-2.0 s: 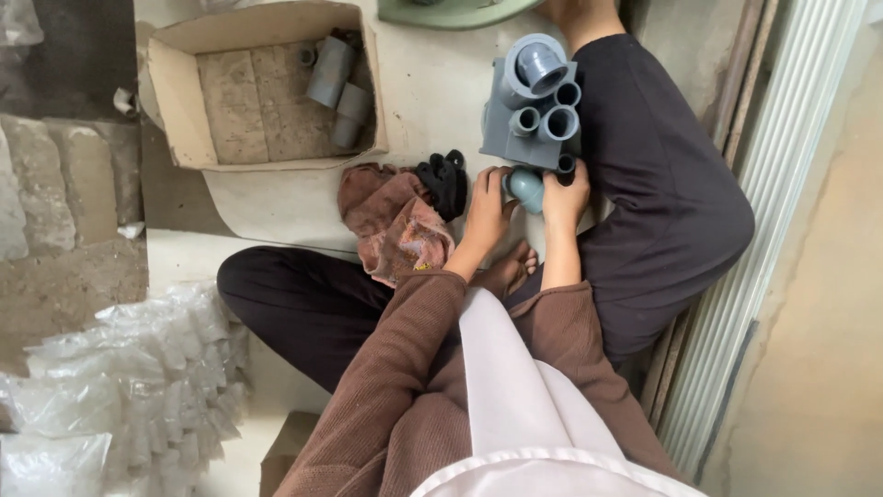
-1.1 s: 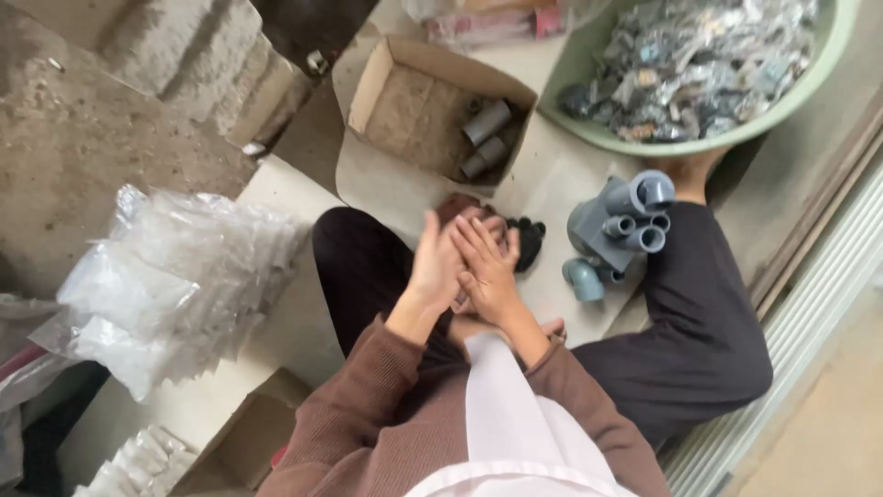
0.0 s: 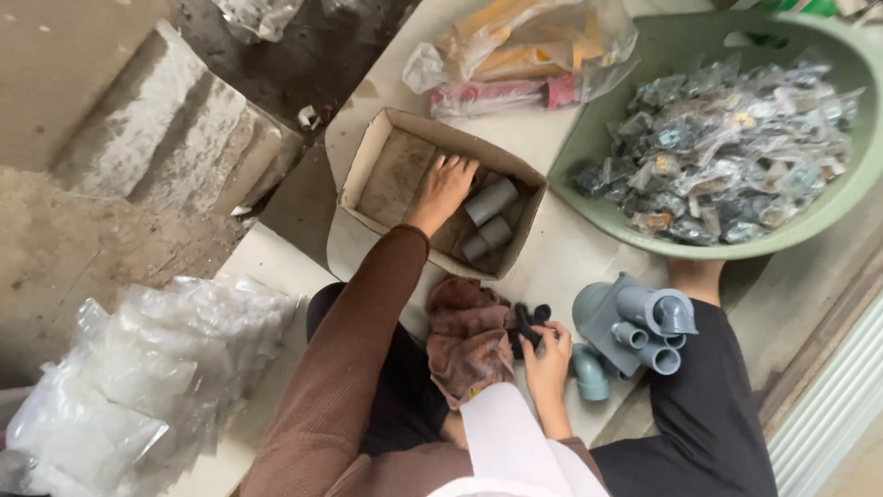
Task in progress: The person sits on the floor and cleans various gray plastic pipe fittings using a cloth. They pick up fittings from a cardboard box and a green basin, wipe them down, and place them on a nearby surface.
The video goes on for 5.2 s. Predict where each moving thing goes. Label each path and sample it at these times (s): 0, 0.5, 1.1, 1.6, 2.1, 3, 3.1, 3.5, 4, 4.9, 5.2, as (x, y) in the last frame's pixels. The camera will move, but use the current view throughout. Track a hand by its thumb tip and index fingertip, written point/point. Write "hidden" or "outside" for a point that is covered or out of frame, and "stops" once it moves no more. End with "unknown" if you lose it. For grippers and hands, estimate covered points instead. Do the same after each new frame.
black wiping cloth: (528, 327) (545, 363) (513, 435) (528, 448) (493, 442) (478, 452) (475, 450) (477, 455) (470, 471) (485, 453) (484, 460)
small gray threaded bushing: hidden (483, 295) (492, 441) (489, 439) (487, 430) (475, 451) (471, 444) (469, 448) (460, 458) (474, 457) (473, 455)
left hand: (468, 182)/(474, 166) (483, 323)/(479, 292) (492, 475)/(485, 439) (488, 456)/(480, 423) (483, 441)/(482, 416) (475, 496)/(469, 447) (468, 477)/(467, 440) (465, 460)/(472, 444) (448, 485)/(462, 447) (465, 475)/(468, 432) (468, 472)/(469, 439)
right hand: (523, 337)/(533, 329) (561, 376)/(582, 371) (503, 485)/(504, 446) outside/(503, 443) (474, 475)/(494, 438) (481, 492)/(485, 458) (472, 484)/(478, 457) (461, 484)/(480, 460) outside/(471, 469) (468, 487)/(483, 465) outside/(486, 463)

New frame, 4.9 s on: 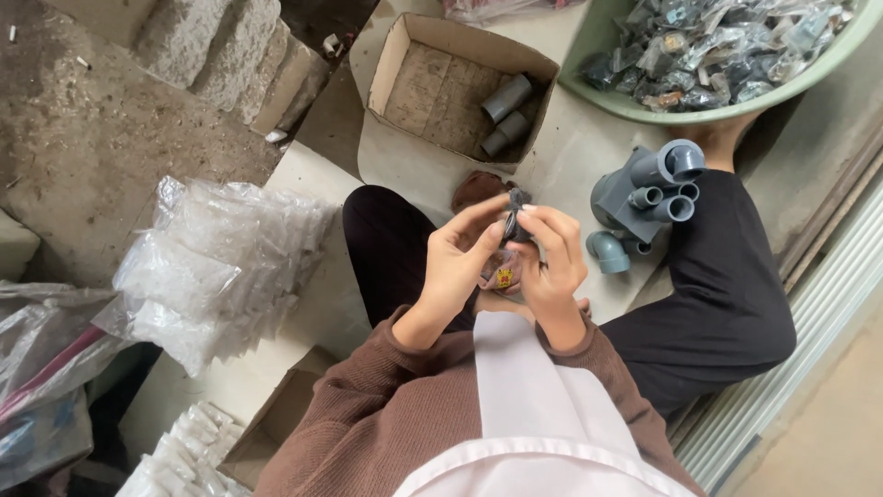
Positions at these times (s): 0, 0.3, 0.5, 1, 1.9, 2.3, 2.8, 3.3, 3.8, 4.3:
black wiping cloth: (520, 225) (520, 231) (518, 230) (505, 256) (540, 235) (525, 274) (543, 247) (545, 232) (535, 238) (511, 271)
small gray threaded bushing: (510, 225) (510, 226) (509, 226) (505, 227) (526, 239) (539, 248) (525, 234) stops
left hand: (504, 224)/(505, 197) (506, 234)/(505, 208) (506, 232)/(505, 206) (499, 234)/(488, 215) (511, 245)/(507, 216) (526, 257)/(515, 217) (509, 236)/(489, 198) (532, 261)/(515, 217) (522, 249)/(518, 225) (518, 242)/(532, 230)
right hand: (507, 236)/(520, 214) (504, 243)/(522, 213) (510, 247)/(524, 211) (519, 242)/(513, 235) (520, 242)/(550, 229) (535, 253)/(567, 267) (532, 245)/(562, 263) (554, 247)/(559, 243) (527, 248)/(533, 236) (522, 255)/(534, 247)

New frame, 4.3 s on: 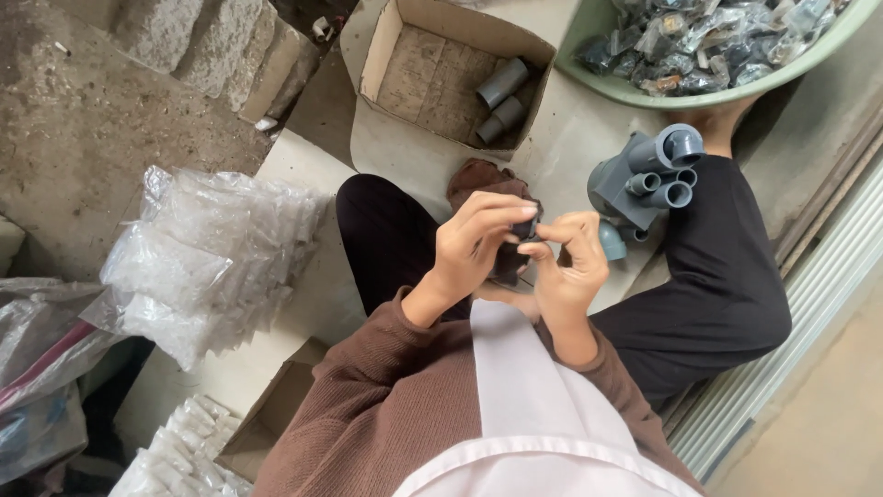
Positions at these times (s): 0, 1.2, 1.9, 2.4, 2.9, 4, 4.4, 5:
black wiping cloth: (512, 257) (525, 244) (534, 234) (517, 261) (535, 261) (516, 261) (527, 267) (505, 245)
small gray threaded bushing: (524, 225) (535, 231) (525, 237) (526, 244) (514, 256) (528, 243) (537, 240) (551, 226)
left hand: (519, 227)/(534, 214) (533, 237)/(541, 216) (521, 240)/(526, 216) (529, 251)/(536, 232) (504, 264)/(510, 231) (522, 245)/(528, 226) (539, 261)/(533, 210) (514, 227)/(501, 227)
right hand: (523, 240)/(535, 232) (527, 247)/(533, 234) (525, 234)/(531, 240) (521, 255)/(523, 245) (541, 278)/(540, 261) (522, 255)/(530, 246) (542, 255)/(531, 245) (536, 237)/(552, 243)

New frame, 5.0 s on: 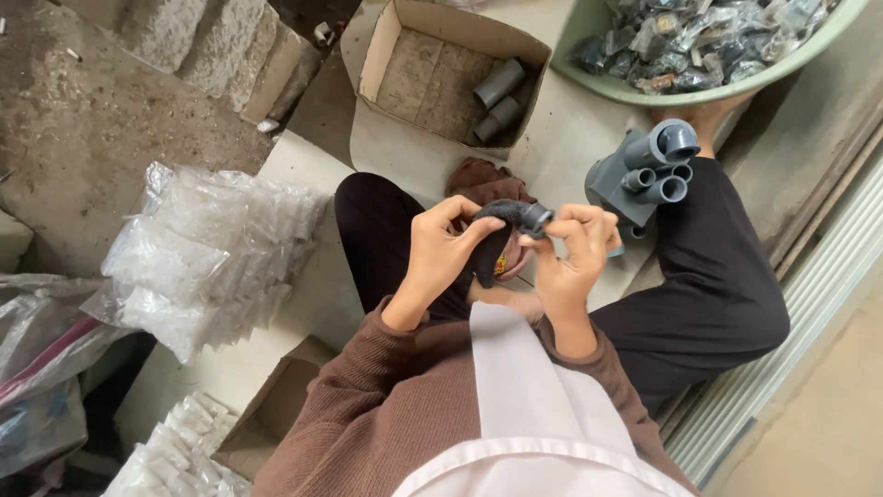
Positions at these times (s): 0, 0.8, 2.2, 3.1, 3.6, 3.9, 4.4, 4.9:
black wiping cloth: (493, 237) (506, 254) (489, 229) (509, 248) (532, 231) (511, 256) (540, 243) (535, 226)
small gray threaded bushing: (537, 218) (516, 226) (511, 227) (509, 222) (508, 222) (521, 226) (530, 229) (518, 232)
left hand: (501, 220)/(489, 221) (514, 237)/(519, 207) (510, 231)/(512, 205) (513, 233)/(500, 197) (513, 231)/(499, 201) (524, 239)/(517, 210) (528, 240)/(526, 207) (514, 233)/(517, 209)
right hand: (521, 228)/(539, 235) (521, 232)/(520, 236) (525, 224)/(526, 219) (531, 228)/(526, 217) (509, 235)/(515, 218) (521, 238)/(523, 233) (531, 241)/(535, 238) (517, 239)/(528, 234)

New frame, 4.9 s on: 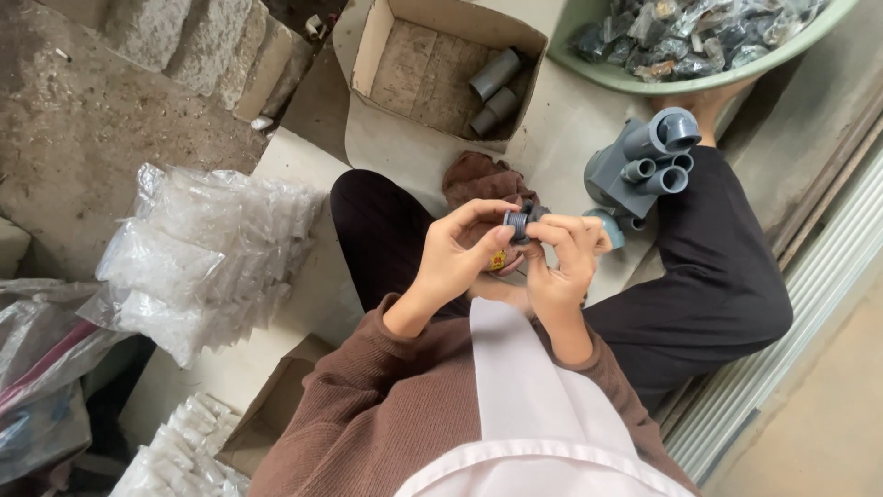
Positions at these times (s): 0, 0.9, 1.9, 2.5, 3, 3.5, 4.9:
black wiping cloth: (534, 218) (488, 242) (481, 222) stops
small gray threaded bushing: (516, 225) (492, 213) (645, 158) (641, 164) stops
gray stepped reducer coupling: (494, 110) (494, 110) (494, 110) (494, 110) (494, 110) (494, 110) (483, 93)
left hand: (512, 228)/(514, 203) (487, 214)/(492, 193) (659, 159)/(662, 139) (653, 164)/(656, 146) (563, 194)/(569, 185) (507, 196)/(522, 176) (440, 73)/(428, 76)
right hand: (515, 233)/(526, 228) (502, 220)/(500, 212) (706, 206)/(709, 194) (702, 202)/(703, 190) (592, 208)/(604, 171) (559, 188)/(527, 164) (514, 87)/(513, 88)

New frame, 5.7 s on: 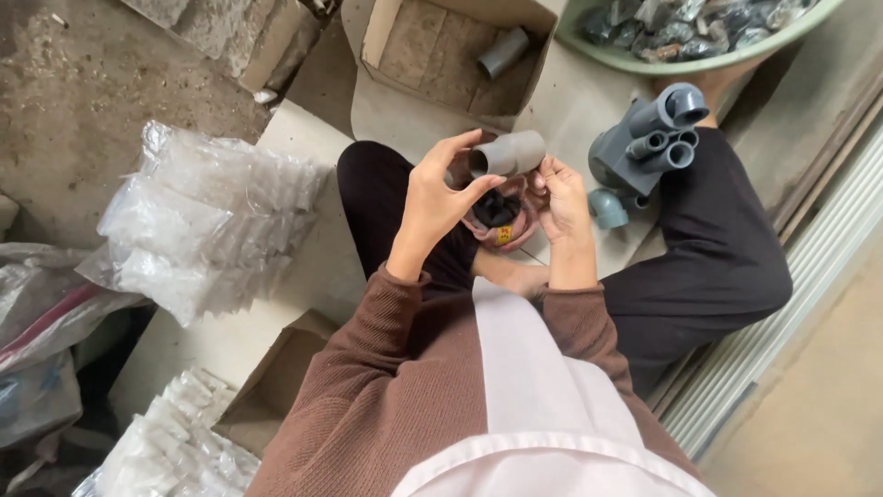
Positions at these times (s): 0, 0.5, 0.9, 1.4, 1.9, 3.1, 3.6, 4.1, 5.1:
black wiping cloth: (495, 208) (483, 201) (527, 168) (559, 120) (548, 119) (552, 110) (566, 117) (560, 129) (555, 118)
gray stepped reducer coupling: (506, 155) (470, 155) (471, 130) (517, 141) (512, 127) (524, 89) (531, 103) (536, 103) (516, 135)
left hand: (504, 180)/(478, 124) (455, 158)/(439, 156) (435, 132)/(446, 143) (518, 157)/(492, 149) (514, 155)/(489, 151) (498, 119)/(489, 119) (519, 135)/(499, 123) (528, 144)/(500, 128) (505, 160)/(490, 124)
right hand: (544, 156)/(536, 171) (499, 220)/(477, 183) (534, 172)/(547, 150) (551, 140)/(545, 98) (544, 130)/(539, 94) (545, 113)/(548, 95) (564, 117)/(553, 105) (565, 123)/(566, 111) (544, 123)/(533, 94)

